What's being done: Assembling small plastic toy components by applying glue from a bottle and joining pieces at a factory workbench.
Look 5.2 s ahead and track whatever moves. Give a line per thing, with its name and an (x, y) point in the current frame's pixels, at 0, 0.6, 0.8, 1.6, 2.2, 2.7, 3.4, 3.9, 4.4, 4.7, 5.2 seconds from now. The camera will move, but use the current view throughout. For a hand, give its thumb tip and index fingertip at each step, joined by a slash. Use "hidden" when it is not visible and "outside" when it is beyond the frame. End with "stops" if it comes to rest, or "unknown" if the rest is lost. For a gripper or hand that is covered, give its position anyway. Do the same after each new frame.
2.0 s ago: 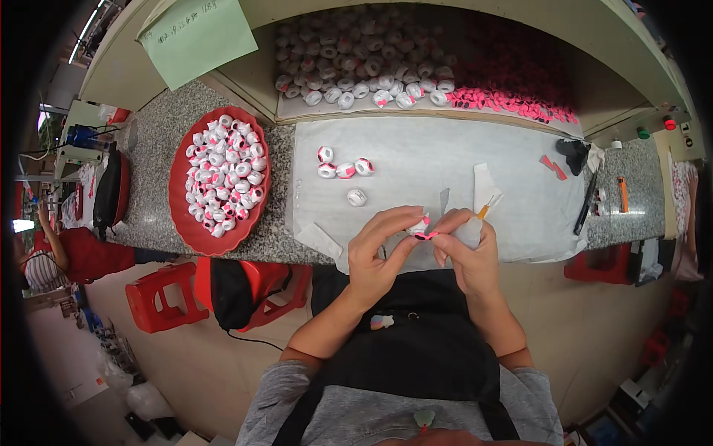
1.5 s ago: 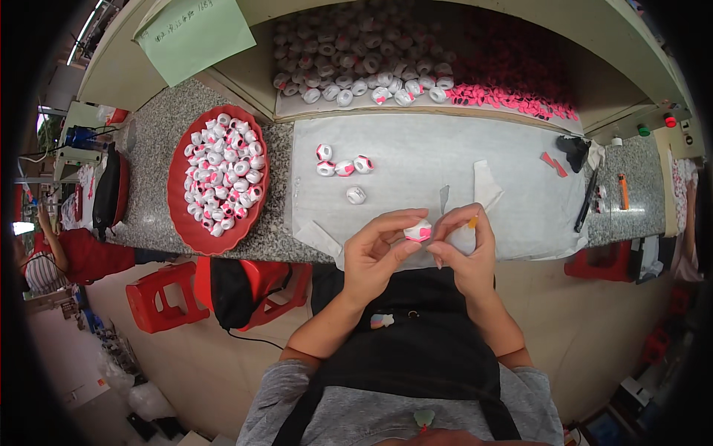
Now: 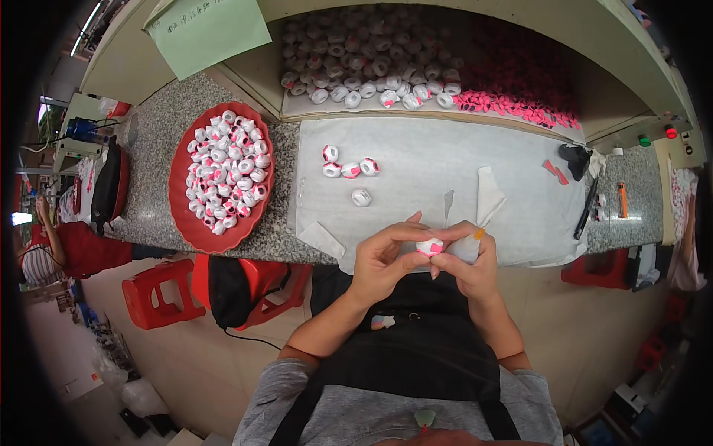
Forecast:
glue bottle with orange nozzle: (467, 246) (496, 222) (497, 230) (496, 225) (505, 259) (479, 285) (482, 287) (479, 289) (485, 279) (506, 163) (467, 114)
white toy head with pink bow: (430, 246) (385, 203) stops
white toy head with pink bow: hidden hidden hidden hidden (409, 221) (417, 234) (420, 237) (420, 240) (420, 233) (369, 208) (371, 211)
left hand: (424, 258)/(427, 234) (422, 132)/(437, 114) (431, 108)/(448, 97) (436, 118)/(441, 108) (407, 233)/(408, 203) (418, 251)/(411, 218) (420, 255)/(415, 221) (425, 259)/(421, 227) (422, 253)/(422, 224) (376, 226)/(363, 195) (377, 226)/(363, 196)
right hand: (436, 254)/(433, 233) (474, 229)/(474, 200) (478, 234)/(479, 208) (488, 236)/(488, 211) (497, 273)/(524, 250) (450, 306)/(497, 282) (460, 309)/(504, 284) (452, 311)/(498, 285) (461, 301)/(504, 276) (491, 173)/(505, 155) (481, 118)/(467, 100)

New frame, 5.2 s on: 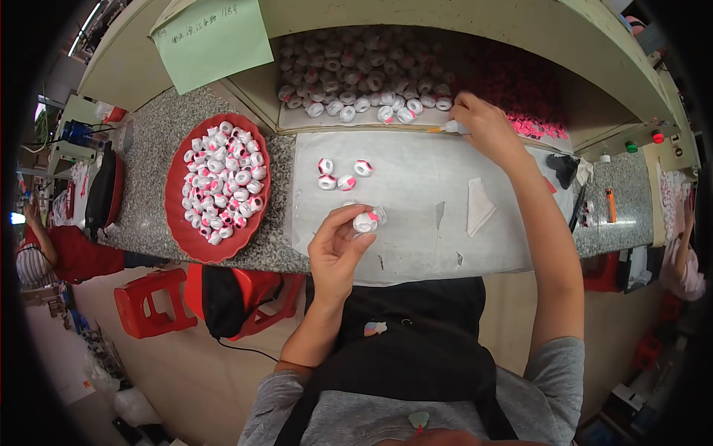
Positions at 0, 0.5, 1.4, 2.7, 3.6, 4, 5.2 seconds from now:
glue bottle with orange nozzle: (457, 127) (483, 225) (462, 248) (485, 233) (505, 255) (478, 295) (475, 298)
white toy head with pink bow: (365, 222) (390, 226) (417, 245) hidden (358, 192) stops
white toy head with pink bow: (405, 114) (405, 114) (405, 114) (405, 114) (406, 232) (412, 245) (420, 250)
pink toy sunglasses: hidden (442, 219) (421, 251) hidden hidden hidden hidden
left hand: (371, 237)/(357, 208) (396, 243)/(387, 212) (416, 262)/(415, 241) (390, 176)/(401, 157) (408, 244)/(405, 220) (414, 261)/(408, 230) (421, 267)/(417, 236)
right hand: (470, 131)/(457, 114) (447, 226)/(449, 220) (425, 254)/(436, 248) (463, 236)/(464, 206) (497, 263)/(518, 240) (453, 319)/(495, 288) (448, 317)/(492, 296)

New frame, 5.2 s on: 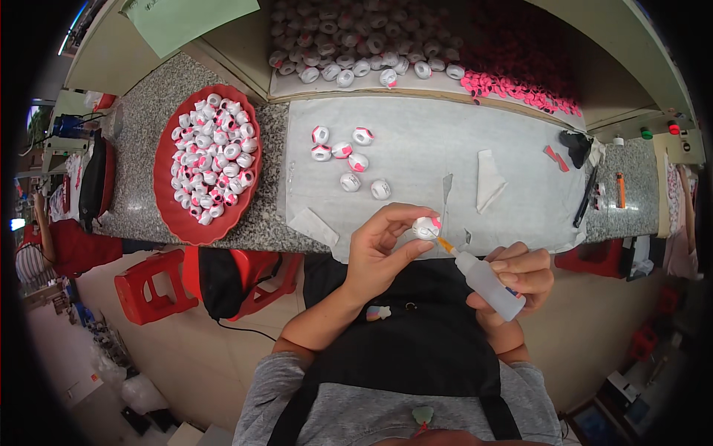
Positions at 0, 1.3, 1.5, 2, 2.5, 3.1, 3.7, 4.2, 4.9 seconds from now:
glue bottle with orange nozzle: (488, 284) (506, 125) (482, 185) (470, 208) (489, 220) (478, 226) (470, 234) (466, 209) (493, 210)
white toy head with pink bow: (427, 227) (379, 196) (426, 208) (424, 217) (418, 210) (426, 219) (432, 239) (432, 207) (385, 139)
pink toy sunglasses: hidden (475, 120) (439, 181) (438, 204) (442, 227) (427, 227) (434, 245) (434, 212) hidden
left hand: (427, 246)/(424, 212) (387, 216)/(374, 181) (426, 226)/(420, 191) (425, 234)/(422, 202) (421, 226)/(416, 200) (425, 238)/(422, 214) (423, 253)/(426, 233) (424, 218)/(429, 197) (397, 94)/(387, 83)
right hand: (458, 305)/(507, 282) (478, 129)/(484, 108) (448, 194)/(439, 177) (437, 207)/(435, 189) (449, 228)/(456, 224) (438, 228)/(449, 216) (431, 251)/(434, 229) (431, 218)/(431, 191) (485, 222)/(492, 195)

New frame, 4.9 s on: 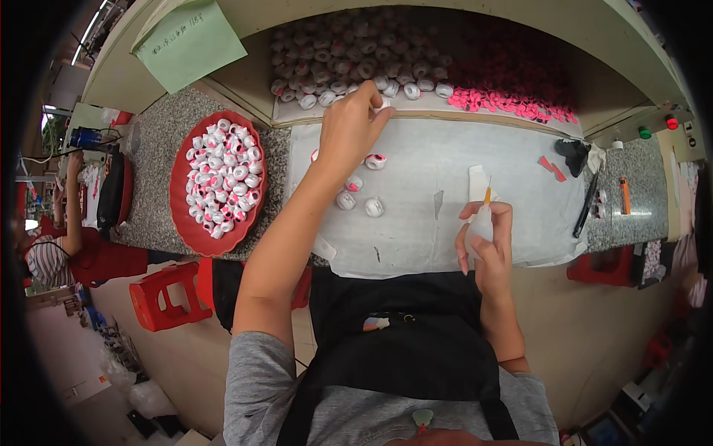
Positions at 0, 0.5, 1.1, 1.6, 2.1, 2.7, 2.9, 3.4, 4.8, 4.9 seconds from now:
glue bottle with orange nozzle: (481, 224) (502, 246) (467, 290) (470, 288) (466, 289) (473, 275) (496, 200) (475, 99) (462, 205) (448, 214)
white toy head with pink bow: (380, 103) (398, 218) (403, 227) (407, 234) (410, 237) (407, 229) (362, 208) (365, 210) (376, 210) (352, 201)
left hand: (389, 116)/(379, 106) (397, 234)/(392, 203) unknown
right hand: (473, 236)/(481, 209) (488, 257)/(511, 237) (436, 308)/(481, 284) (442, 306)/(488, 283) (438, 307)/(484, 286) (447, 292)/(489, 267) (483, 203)/(502, 189) (467, 100)/(479, 94) (438, 209)/(440, 204) (432, 213)/(433, 204)

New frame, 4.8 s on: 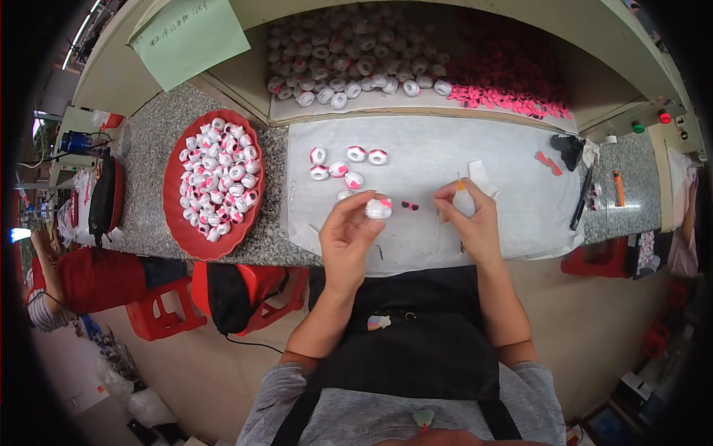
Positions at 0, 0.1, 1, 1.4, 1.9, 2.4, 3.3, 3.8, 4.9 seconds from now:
glue bottle with orange nozzle: (463, 201) (450, 210) (459, 228) (456, 238) (452, 241) (460, 223) (499, 222) (499, 239) (478, 286)
white toy head with pink bow: (379, 207) (354, 199) (411, 226) (410, 231) (420, 246) (416, 213) (392, 175) stops
white toy head with pink bow: (442, 87) (442, 87) (442, 87) (442, 87) (442, 87) (442, 87) (422, 104) (399, 220) (411, 232)
pink toy sunglasses: (410, 205) (410, 205) (414, 234) (415, 236) (421, 251) (422, 216) hidden hidden hidden
left hand: (381, 224)/(370, 194) (354, 211)/(341, 184) (407, 241)/(409, 218) (407, 245)/(406, 221) (410, 257)/(415, 239) (409, 223)/(416, 202) (423, 115)/(427, 98) (401, 236)/(396, 208) (414, 250)/(406, 215)
right hand: (440, 205)/(441, 200) (434, 209)/(435, 200) (426, 238)/(430, 230) (425, 246)/(437, 219) (419, 263)/(423, 238) (434, 235)/(432, 204) (498, 233)/(497, 210) (491, 254)/(515, 230) (451, 306)/(494, 280)

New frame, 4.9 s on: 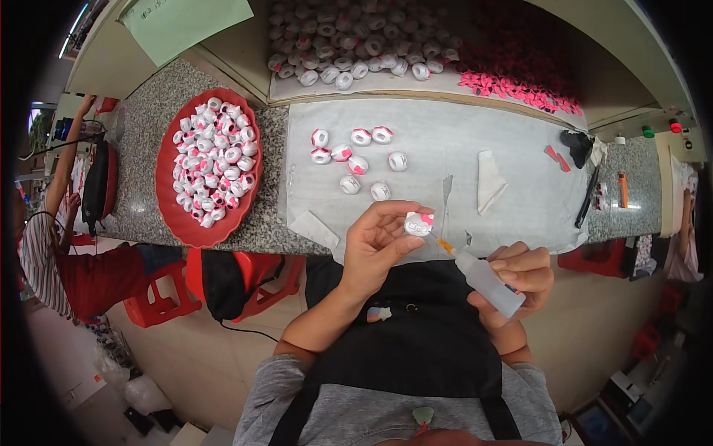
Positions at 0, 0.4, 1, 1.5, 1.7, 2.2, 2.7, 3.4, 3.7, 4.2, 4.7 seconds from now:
glue bottle with orange nozzle: (488, 283) (487, 283) (488, 282) (484, 279) (507, 250) (470, 84) (498, 179) (481, 229) (479, 232) (463, 237) (467, 241)
white toy head with pink bow: (419, 223) (422, 225) (425, 225) (423, 224) (403, 210) (378, 200) (398, 201) (425, 220) (428, 223) (424, 230) (433, 240)
pink toy sunglasses: hidden hidden hidden hidden hidden hidden (466, 175) (432, 235) (431, 230) (428, 238) (436, 246)
left hand: (421, 241)/(414, 205) (423, 242)/(418, 206) (426, 245)/(420, 208) (422, 241)/(425, 212) (406, 227)/(402, 197) (386, 218)/(371, 182) (402, 221)/(392, 186) (419, 234)/(421, 207) (425, 239)/(429, 215) (417, 241)/(420, 215) (425, 252)/(429, 235)
right hand: (460, 303)/(505, 277) (458, 303)/(504, 279) (458, 304)/(506, 277) (457, 296)/(500, 272) (486, 259)/(523, 241) (471, 86)/(476, 74) (466, 187)/(469, 177) (445, 238)/(449, 231) (442, 233)/(449, 228) (428, 250)/(434, 215) (433, 254)/(438, 233)

